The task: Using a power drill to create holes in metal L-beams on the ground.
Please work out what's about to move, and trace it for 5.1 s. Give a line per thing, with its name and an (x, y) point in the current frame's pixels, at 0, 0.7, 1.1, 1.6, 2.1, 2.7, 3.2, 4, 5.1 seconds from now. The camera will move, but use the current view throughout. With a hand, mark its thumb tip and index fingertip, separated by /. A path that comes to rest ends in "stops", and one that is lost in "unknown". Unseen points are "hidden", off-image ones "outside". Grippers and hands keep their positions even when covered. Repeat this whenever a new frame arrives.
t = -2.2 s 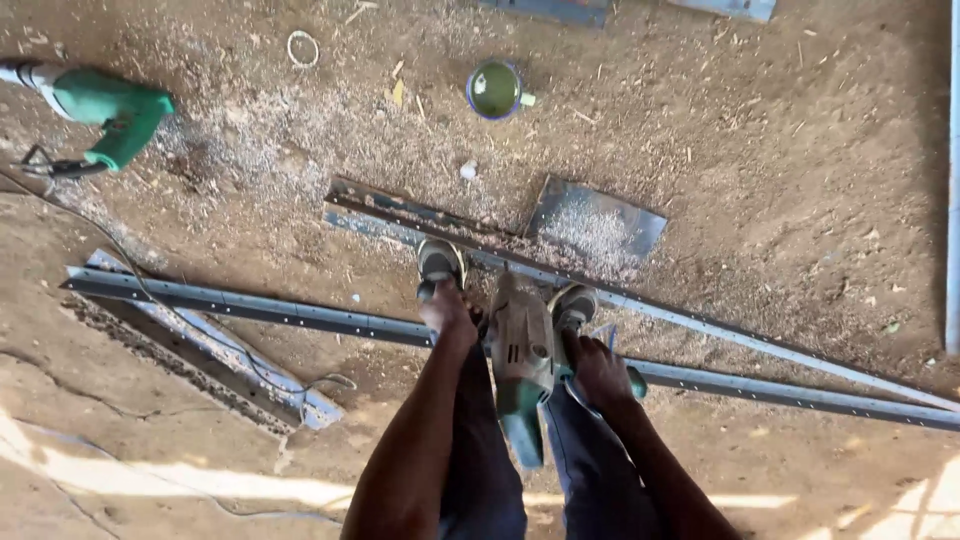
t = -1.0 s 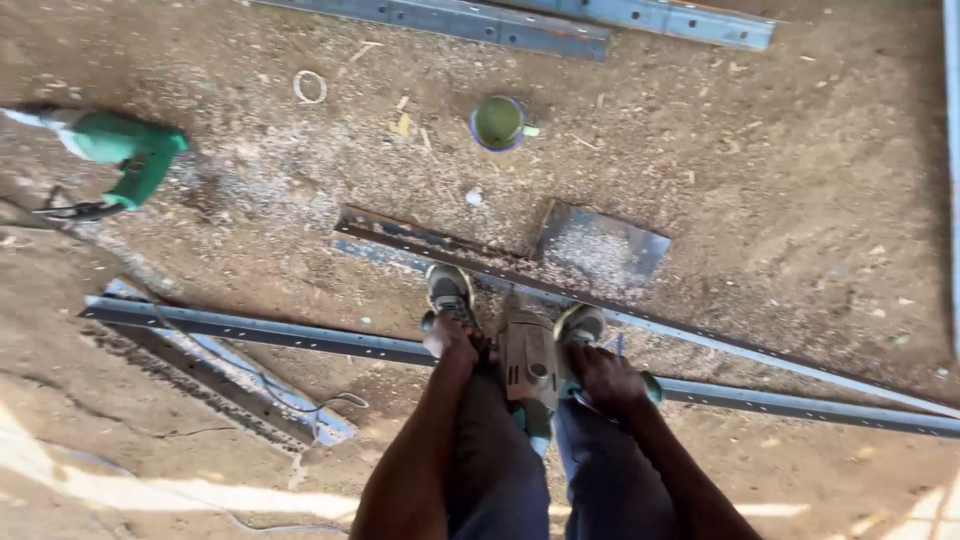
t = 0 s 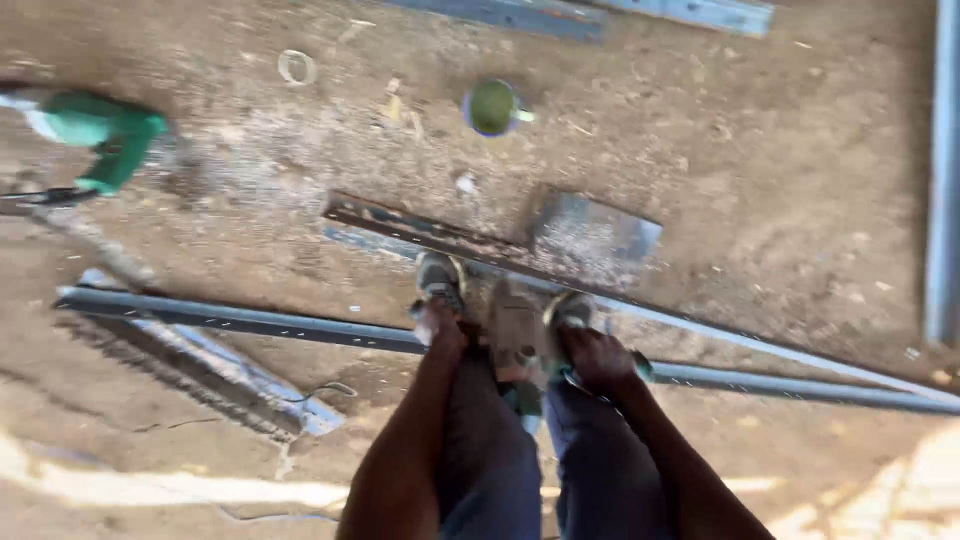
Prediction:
large gray power drill with green handles: (514, 342) (537, 371) (564, 381) (579, 377) (576, 369) (573, 373) (575, 376) (566, 373) (570, 365)
left hand: (427, 311)/(435, 319) (448, 310)/(456, 316) (476, 322)/(489, 337) (503, 318)/(504, 324) (499, 314)/(498, 319) (497, 319)/(497, 324) (500, 315)/(497, 318) (489, 332)/(487, 336) (486, 329)/(491, 332)
right hand: (582, 359)/(572, 334) (591, 400)/(582, 364) (620, 410)/(612, 378) (622, 389)/(609, 352) (618, 392)/(609, 348) (615, 399)/(606, 353) (621, 398)/(607, 355) (621, 378)/(607, 357) (623, 377)/(613, 351)

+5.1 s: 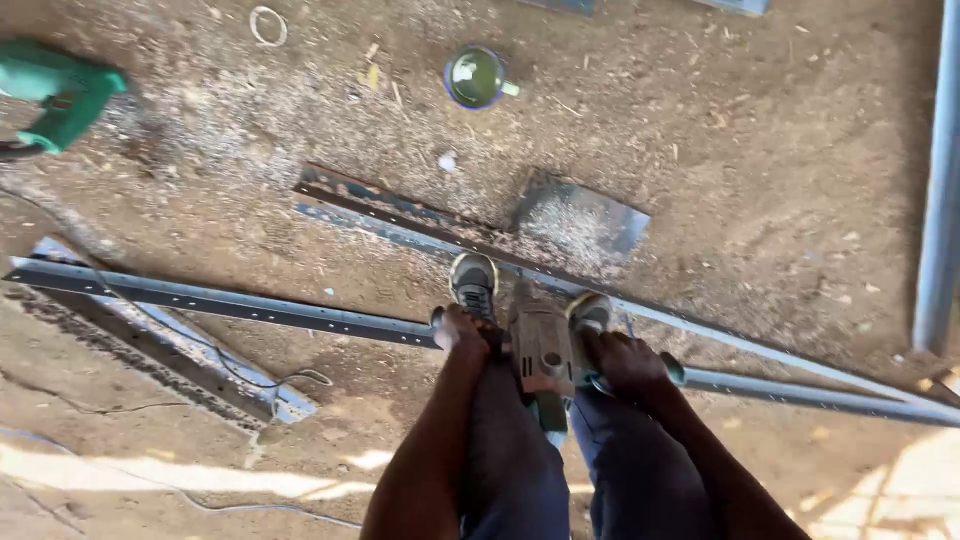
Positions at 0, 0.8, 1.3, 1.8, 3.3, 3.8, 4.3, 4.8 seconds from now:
large gray power drill with green handles: (542, 354) (548, 352) (541, 340) (541, 345) (581, 375) (571, 371) stops
left hand: (456, 316)/(461, 320) (470, 322)/(466, 324) (457, 308)/(469, 313) (469, 295)/(484, 297) (508, 320)/(504, 331) (492, 322)/(498, 328) stops
right hand: (596, 366)/(587, 340) (600, 365)/(590, 333) (599, 343)/(586, 317) (610, 383)/(602, 342) (624, 392)/(613, 348) (631, 375)/(620, 345) (625, 378)/(616, 352) (627, 385)/(616, 348)

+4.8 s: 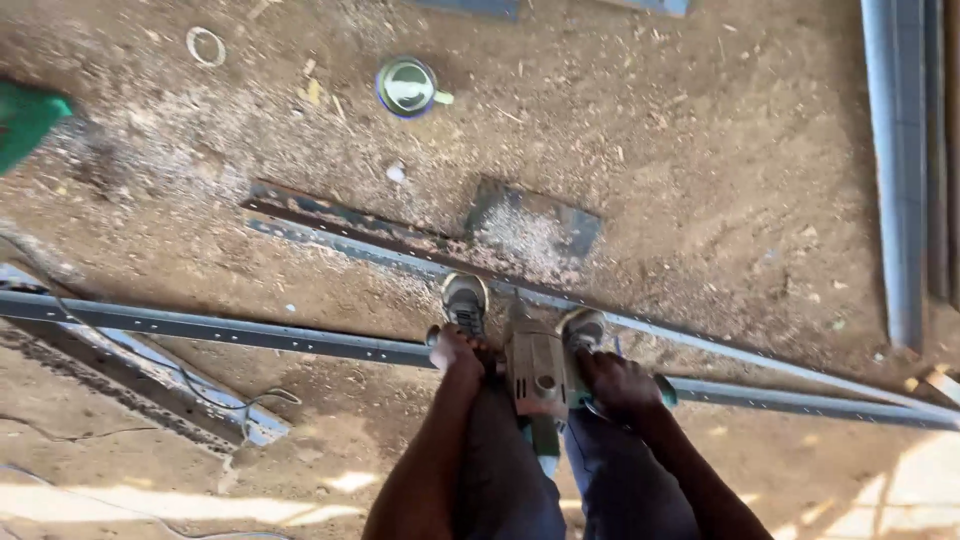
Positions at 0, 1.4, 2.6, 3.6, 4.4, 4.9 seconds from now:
large gray power drill with green handles: (537, 375) (531, 359) (567, 384) (573, 382) (559, 369) (561, 375)
left hand: (455, 326)/(460, 332) (453, 324)/(461, 329) (483, 318)/(493, 331) (498, 318)/(497, 327) (463, 325)/(470, 335) (473, 327)/(483, 338)
right hand: (592, 390)/(580, 352) (593, 380)/(584, 343) (611, 416)/(605, 381) (612, 406)/(605, 367) (619, 393)/(608, 363) (618, 394)/(606, 361)

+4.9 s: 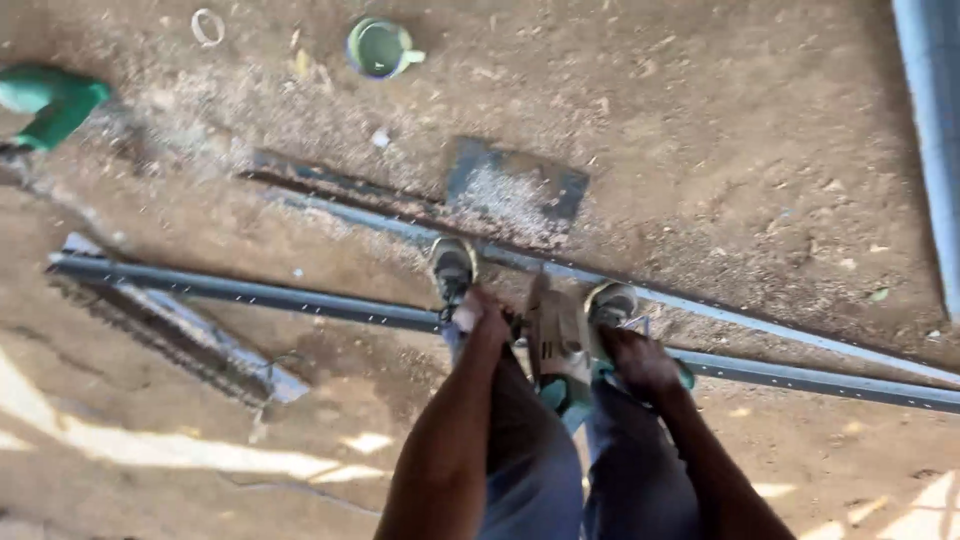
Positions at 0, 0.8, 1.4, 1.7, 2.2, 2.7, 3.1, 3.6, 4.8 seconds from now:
large gray power drill with green handles: (557, 341) (553, 335) (548, 336) (537, 336) (553, 335) (536, 298) (563, 380) (374, 348) (298, 350)
long steel L-beam with drilled holes: (588, 276) (588, 276) (588, 276) (588, 276) (588, 276) (588, 276) (588, 276) (576, 263) (359, 221)
left hand: (471, 291)/(481, 302) (479, 296)/(495, 307) (470, 302)/(485, 310) (469, 297)/(484, 304) (475, 296)/(490, 308) (481, 264)/(506, 277) (464, 323)/(473, 334) (366, 348)/(366, 368) (293, 350)/(295, 371)
right hand: (614, 361)/(604, 328) (615, 353)/(603, 332) (608, 355)/(599, 335) (606, 354)/(594, 333) (605, 356)/(602, 327) (608, 346)/(604, 326) (622, 396)/(608, 352) (554, 267)/(564, 241) (295, 157)/(310, 158)

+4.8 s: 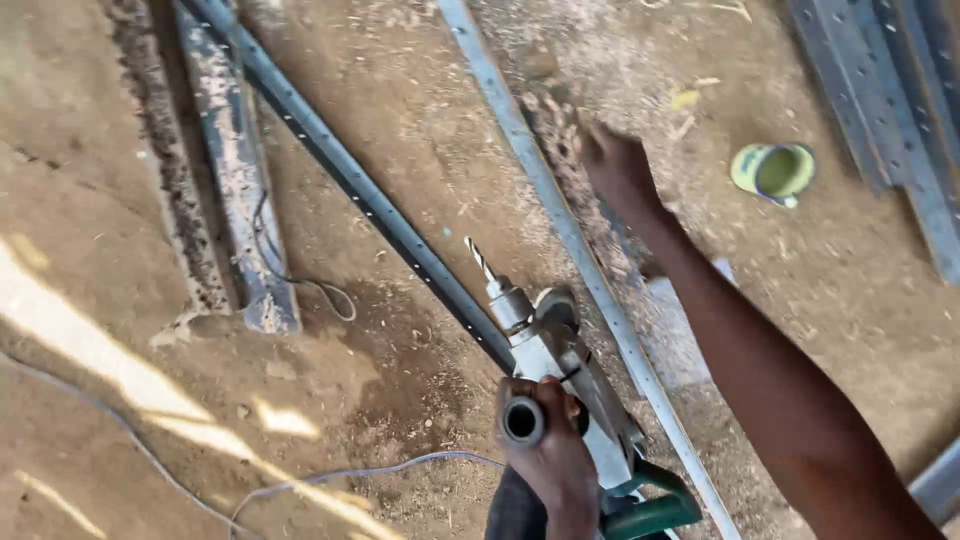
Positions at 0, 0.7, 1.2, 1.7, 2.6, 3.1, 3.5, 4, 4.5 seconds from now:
large gray power drill with green handles: (570, 393) (640, 438) (615, 427) (614, 429) outside (660, 499) (664, 505) (659, 499) (600, 462)
long steel L-beam with drilled holes: (578, 255) (567, 263) (581, 241) (595, 288) stops
left hand: (548, 382)/(552, 414) (615, 425)/(619, 453) (608, 420)/(607, 459) (599, 412)/(602, 436) (671, 441)/(672, 451) (656, 408)/(659, 413) (657, 411)/(660, 418) (641, 408)/(642, 417) (550, 363)/(545, 370)
right hand: (586, 155)/(588, 164) (649, 387)/(661, 406) (654, 359)/(666, 378) (629, 411)/(620, 385) outside/(677, 535) (666, 530)/(668, 492) (671, 523)/(668, 497) (674, 525)/(673, 497) (663, 526)/(670, 504)

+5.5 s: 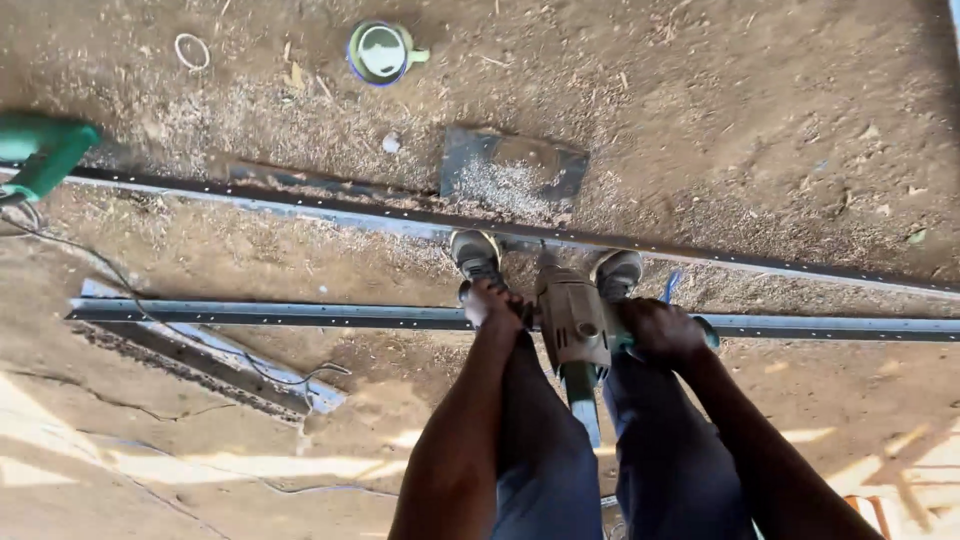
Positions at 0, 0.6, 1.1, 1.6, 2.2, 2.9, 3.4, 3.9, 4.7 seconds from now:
large gray power drill with green handles: (573, 327) (577, 337) (573, 334) (571, 336) (581, 334) (579, 363) (562, 336) stops
left hand: (485, 288)/(482, 290) (484, 293)/(492, 302) (483, 293)/(491, 300) (484, 293)/(492, 303) (478, 308)/(489, 286) (482, 301)/(493, 308) (463, 299)/(464, 308) (459, 294)/(462, 301) (461, 295)/(466, 298)
right hand: (631, 354)/(623, 323) (637, 349)/(629, 325) (639, 344)/(625, 322) (639, 347)/(625, 320) (647, 342)/(635, 323) (649, 364)/(630, 334) (633, 338)/(609, 308) (624, 344)/(603, 306) (622, 346)/(601, 310)

